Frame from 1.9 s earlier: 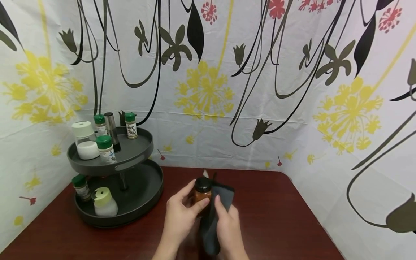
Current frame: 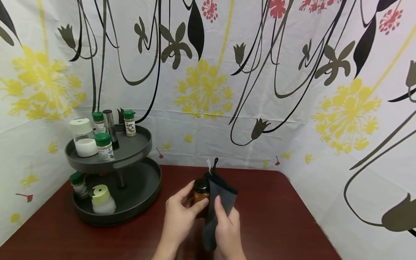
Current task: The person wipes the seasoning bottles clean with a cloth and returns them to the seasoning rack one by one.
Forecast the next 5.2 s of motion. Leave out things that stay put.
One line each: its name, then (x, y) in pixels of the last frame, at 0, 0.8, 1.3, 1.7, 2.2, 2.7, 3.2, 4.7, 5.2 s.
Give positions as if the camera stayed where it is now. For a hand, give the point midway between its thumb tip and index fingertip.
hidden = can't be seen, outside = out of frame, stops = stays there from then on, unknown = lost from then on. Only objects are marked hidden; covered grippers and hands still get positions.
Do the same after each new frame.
gray cloth with black trim: (218, 208) (216, 217) (222, 204) (213, 214) (208, 221) (220, 209) (220, 201) (216, 216) (224, 200)
left hand: (206, 187) (208, 188) (211, 193) (205, 189) (205, 187) (208, 190) (210, 192) (210, 187) (214, 190)
right hand: (218, 191) (218, 195) (223, 189) (216, 189) (214, 198) (217, 196) (220, 185) (221, 197) (226, 190)

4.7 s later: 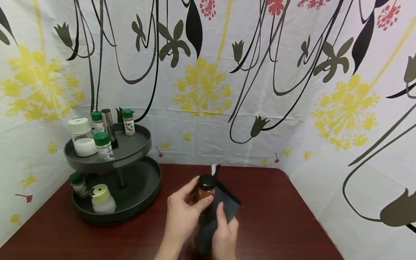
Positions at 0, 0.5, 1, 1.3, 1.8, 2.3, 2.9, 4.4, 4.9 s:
gray cloth with black trim: (216, 214) (224, 198) (218, 215) (221, 217) (228, 207) (232, 203) (233, 206) hidden hidden
left hand: (210, 184) (214, 187) (204, 180) (207, 182) (210, 184) (209, 186) (210, 186) (202, 182) (202, 180)
right hand: (221, 195) (226, 188) (233, 192) (231, 196) (237, 186) (243, 183) (243, 184) unknown

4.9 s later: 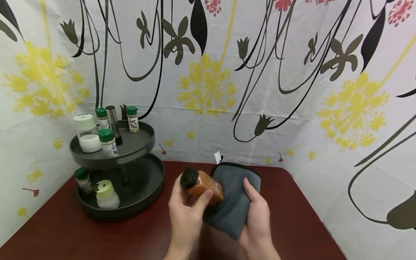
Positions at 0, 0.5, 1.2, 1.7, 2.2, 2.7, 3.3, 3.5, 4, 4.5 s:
orange spice bottle with black cap: (203, 186) (203, 182) (198, 177) (198, 177) (195, 174) (191, 173) (191, 176) (195, 178) (199, 180) (203, 181)
gray cloth with black trim: hidden hidden (216, 208) (218, 202) (214, 199) (209, 199) (211, 205) (219, 195) (221, 197) (223, 200)
left hand: (206, 178) (206, 173) (203, 169) (202, 169) (199, 167) (195, 167) (196, 168) (199, 170) (202, 172) (205, 174)

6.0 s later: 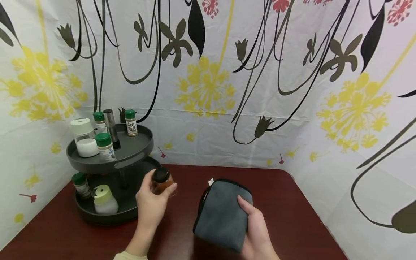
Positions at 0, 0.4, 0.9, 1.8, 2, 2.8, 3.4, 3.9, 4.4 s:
orange spice bottle with black cap: (164, 181) (150, 179) (147, 183) (147, 183) (147, 183) (147, 187) stops
gray cloth with black trim: (223, 215) (226, 216) (223, 218) (223, 219) (222, 219) (225, 218) (212, 204) (207, 211) hidden
left hand: (173, 177) (155, 174) (152, 180) (153, 176) (158, 175) (195, 187) (187, 187) stops
right hand: (241, 193) (244, 194) (244, 196) (243, 197) (243, 198) (245, 196) (220, 185) (212, 194) unknown

